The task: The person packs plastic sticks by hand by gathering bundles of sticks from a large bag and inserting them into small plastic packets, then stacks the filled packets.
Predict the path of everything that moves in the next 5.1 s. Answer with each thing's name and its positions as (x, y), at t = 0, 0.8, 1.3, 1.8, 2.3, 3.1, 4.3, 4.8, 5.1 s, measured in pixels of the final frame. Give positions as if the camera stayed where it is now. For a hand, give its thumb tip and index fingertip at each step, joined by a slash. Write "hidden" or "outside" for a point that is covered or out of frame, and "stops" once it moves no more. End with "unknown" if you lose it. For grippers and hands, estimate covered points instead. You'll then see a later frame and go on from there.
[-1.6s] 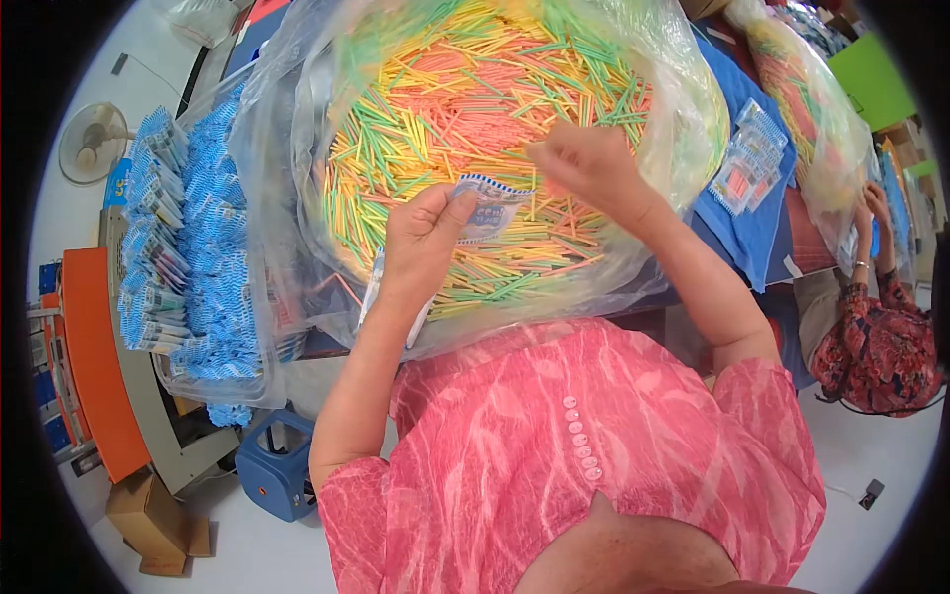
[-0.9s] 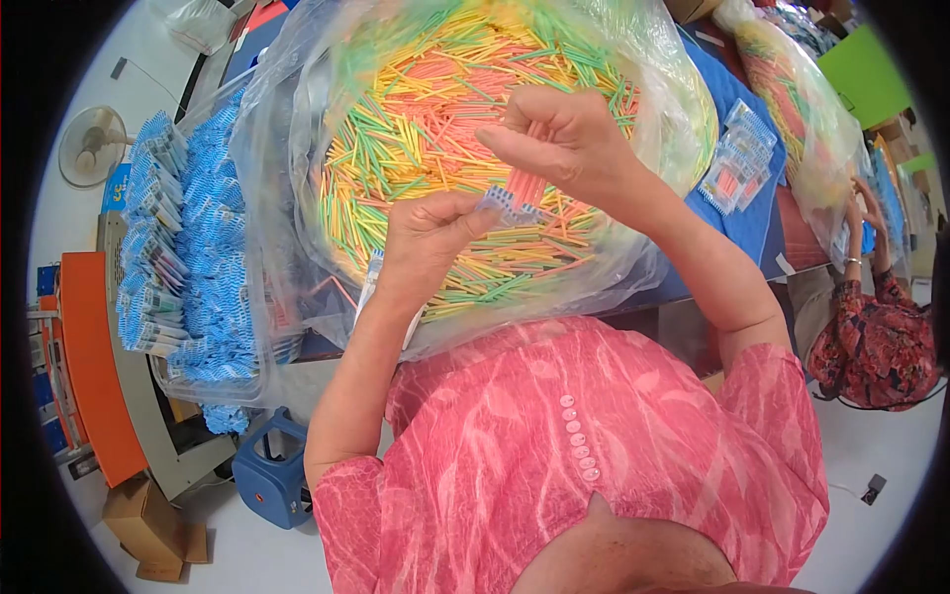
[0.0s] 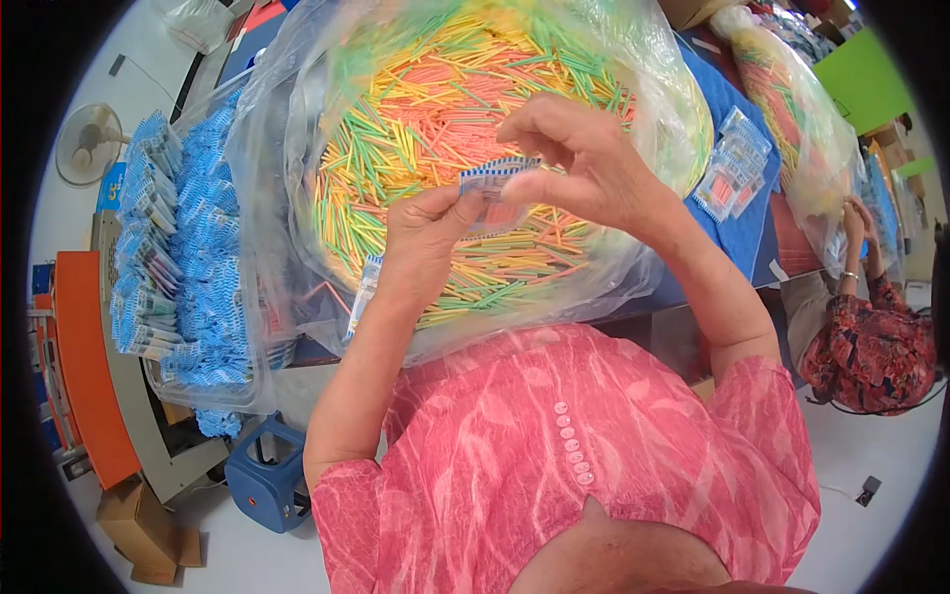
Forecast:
small blue-edged plastic packet: (496, 198) (729, 188) hidden hidden hidden hidden hidden hidden hidden
small blue-edged plastic packet: (365, 294) (365, 294) (365, 294) (365, 294) (373, 293) (384, 292) (421, 285) (444, 268) (442, 258)
bundle of pink sticks: hidden hidden hidden (467, 122) (454, 164) (503, 244) (491, 285) (538, 259) (530, 254)
left hand: (481, 198)/(494, 192) (388, 299)/(355, 267) (383, 257)/(355, 232) (460, 138)/(452, 113) (470, 143)/(502, 155) (414, 290)/(375, 258) (420, 268)/(419, 252) (422, 267)/(428, 260) (441, 261)/(443, 244)
right hand: (497, 182)/(506, 162) (590, 144)/(593, 135) (474, 129)/(482, 129) (500, 127)/(506, 115) (472, 204)/(436, 128) (479, 210)/(510, 217) (449, 286)/(488, 259) (494, 229)/(537, 228) (483, 217)/(531, 213)

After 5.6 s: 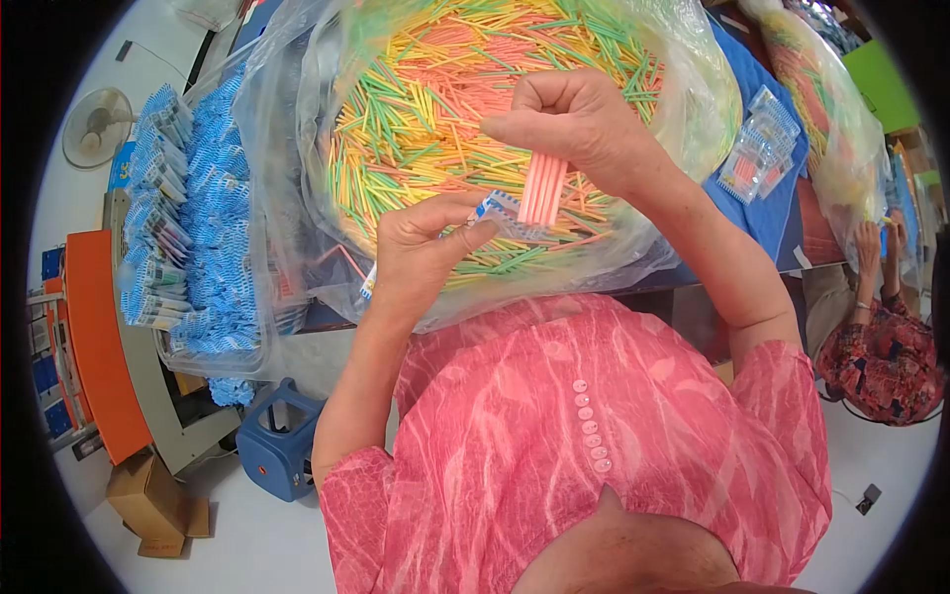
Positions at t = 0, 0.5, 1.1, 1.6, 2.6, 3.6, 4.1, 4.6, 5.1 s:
small blue-edged plastic packet: (509, 217) (522, 202) (762, 172) (737, 177) stops
bundle of pink sticks: (545, 184) (524, 197) hidden hidden hidden hidden hidden hidden hidden
bundle of yellow and green sticks: hidden hidden hidden hidden (513, 153) (532, 158) (503, 146) (456, 143) (437, 181)
left hand: (487, 229)/(493, 212) (504, 211)/(514, 203) (472, 217)/(472, 199) (456, 223)/(454, 207) (539, 127)/(564, 146) (559, 157)/(567, 179) (523, 122)/(540, 140) (470, 116)/(490, 122) (455, 153)/(478, 167)
right hand: (490, 131)/(545, 142) (499, 166)/(532, 159) (775, 177)/(776, 165) (532, 147)/(541, 139) (528, 174)/(533, 166) (538, 205)/(519, 106) (543, 229)/(514, 87) (544, 220)/(508, 129) (549, 195)/(549, 184)

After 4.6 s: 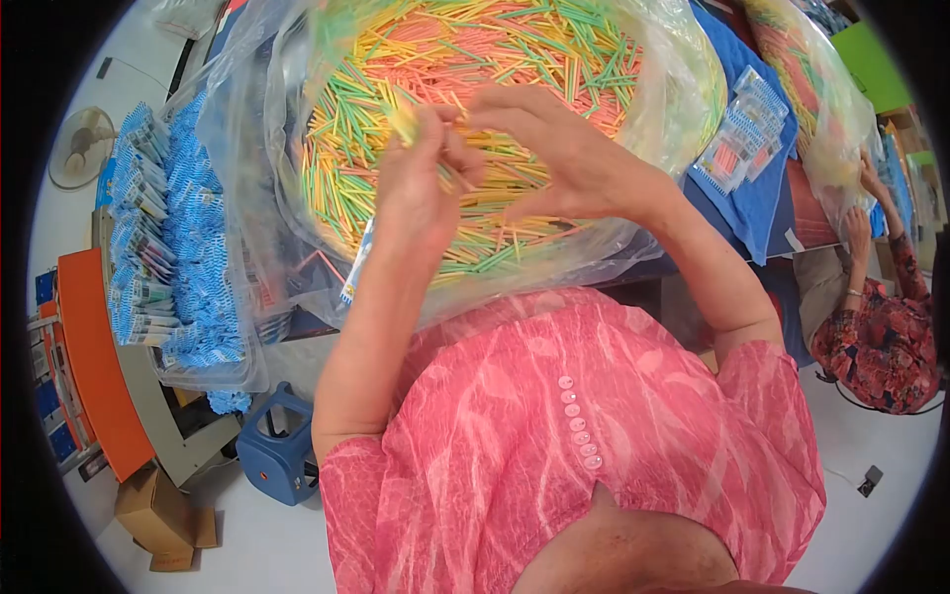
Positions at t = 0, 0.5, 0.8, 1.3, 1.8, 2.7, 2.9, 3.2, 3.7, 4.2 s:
bundle of yellow and green sticks: (422, 143) (405, 183) (468, 185) (456, 181) (484, 213) (531, 217) (531, 221) (520, 227) (498, 195) (500, 175)
small blue-edged plastic packet: (359, 264) (359, 264) (359, 264) (359, 264) (359, 264) (359, 264) (365, 274) (365, 278) (428, 222) (484, 205)
left hand: (434, 113)/(456, 118) (421, 153)/(447, 165) (465, 145)/(503, 154) (462, 143)/(493, 146) (519, 191)/(517, 164) (484, 264)/(459, 216) (384, 280)/(343, 243) (375, 275)/(349, 257) (424, 225)/(428, 219) (467, 218)/(478, 205)
right hand: (517, 216)/(472, 124) (523, 188)/(522, 177) (504, 182)/(508, 170) (508, 234)/(505, 183) (507, 250)/(460, 179) (502, 194)/(524, 198) (500, 201)/(523, 206) (487, 209)/(511, 212) (443, 152)/(492, 167) (450, 145)/(492, 148)

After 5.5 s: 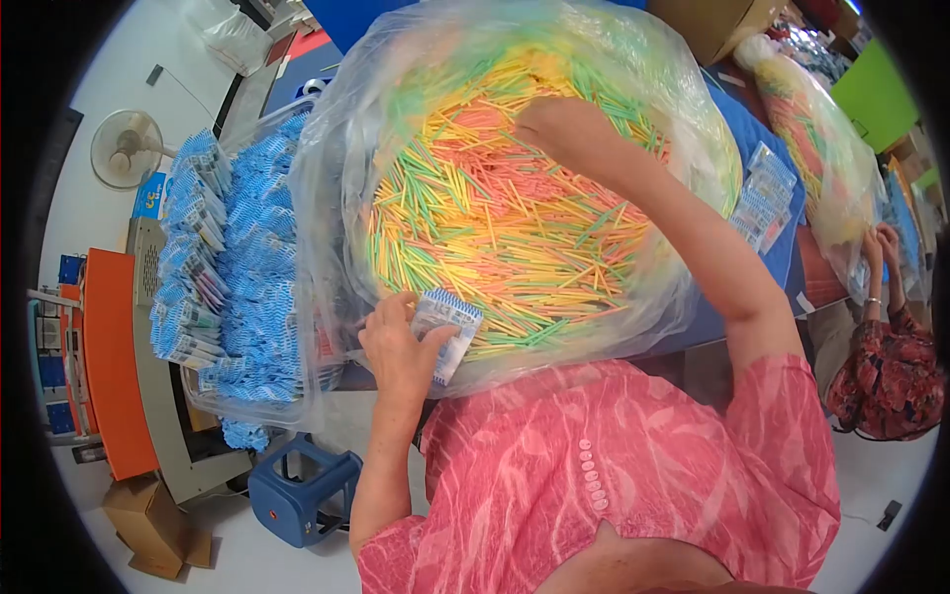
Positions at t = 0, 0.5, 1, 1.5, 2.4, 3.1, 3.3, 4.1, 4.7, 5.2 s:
small blue-edged plastic packet: (444, 333) (418, 334) (420, 336) (470, 316) (528, 258) (556, 325) (569, 332) (566, 306) (583, 310) (560, 313)
bundle of pink sticks: hidden hidden hidden hidden (494, 204) (530, 273) (541, 276) (612, 254) (586, 281) (557, 320)
left hand: (448, 331)/(414, 300) (436, 326)/(413, 301) (431, 326)/(421, 312) (480, 306)/(474, 297) (516, 234)/(527, 224) (550, 311)/(552, 302) (563, 317)/(569, 297) (546, 311)/(551, 305) (569, 318)/(574, 305) (558, 323)/(564, 312)
right hand: (521, 133)/(531, 132) (517, 175)/(530, 168) (527, 181)/(530, 181) (537, 168)/(542, 166) (524, 246)/(476, 184) (552, 293)/(532, 261) (536, 292)/(547, 276) (586, 213)/(609, 225) (555, 258)/(590, 255) (536, 201)/(550, 196)

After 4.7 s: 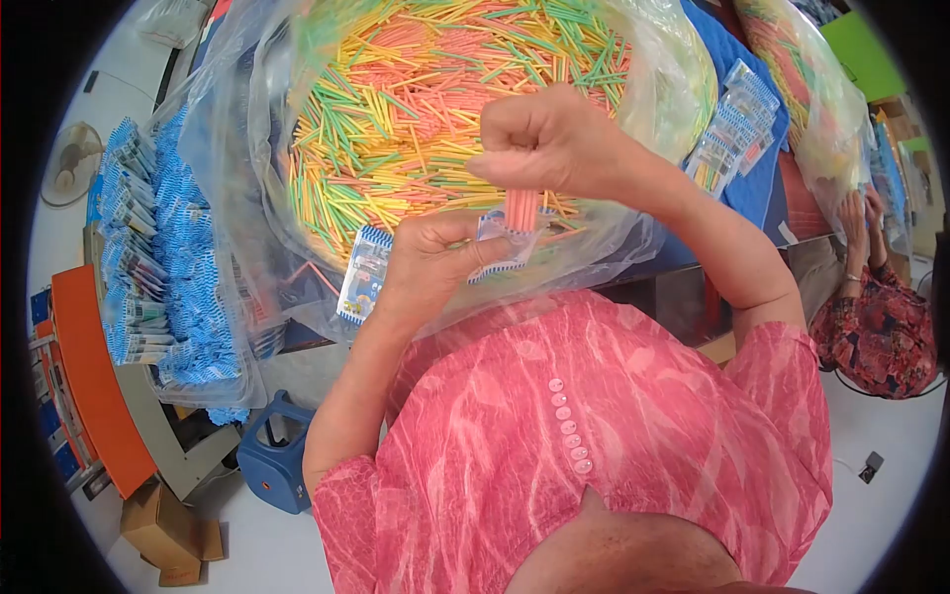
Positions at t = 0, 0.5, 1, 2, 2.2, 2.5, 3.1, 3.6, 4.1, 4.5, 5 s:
small blue-edged plastic packet: (505, 245) (499, 248) (478, 233) (480, 234) (486, 223) (513, 206) (714, 172) (721, 163) (721, 160) (721, 152) (732, 157)
bundle of pink sticks: (522, 203) (497, 251) hidden hidden hidden hidden hidden hidden hidden hidden hidden
left hand: (509, 249)/(515, 232) (498, 254)/(506, 241) (476, 240)/(483, 230) (485, 240)/(497, 222) (490, 223)/(505, 208) (527, 220)/(534, 208) (721, 207)/(710, 200) (728, 196)/(716, 190) (726, 189)/(718, 186) (726, 182)/(721, 178) (729, 193)/(725, 183)
right hand: (480, 177)/(527, 170) (468, 115)/(485, 109) (482, 112)/(503, 107) (493, 225)/(479, 197) (487, 214)/(473, 182) (526, 187)/(519, 171) (758, 129)/(760, 121) (767, 96)/(765, 98) (769, 93)/(769, 89) (759, 131)/(753, 112) (740, 149)/(763, 113)

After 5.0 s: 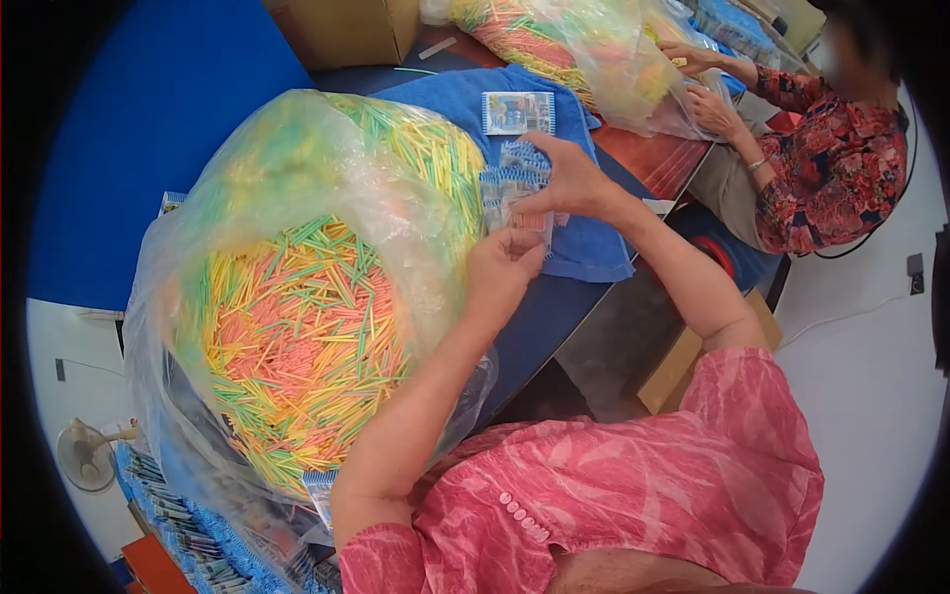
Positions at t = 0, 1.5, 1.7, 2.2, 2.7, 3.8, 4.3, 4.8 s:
stack of filled blue-edged packets: (520, 190) (548, 195) (542, 192) (543, 192) (546, 205) (543, 194) (578, 157) (217, 529)
left hand: (541, 254)/(534, 244) (564, 243)/(530, 181) (574, 240)/(516, 165) (556, 252)/(504, 168) (537, 262)/(498, 169) (547, 216)/(503, 171) (571, 238)/(509, 142) (273, 573)/(185, 541)
right hand: (521, 203)/(519, 139) (568, 247)/(575, 145) (561, 228)/(556, 133) (571, 253)/(570, 146) (556, 244)/(541, 171) (548, 239)/(538, 173) (567, 190)/(561, 175) (257, 593)/(169, 546)

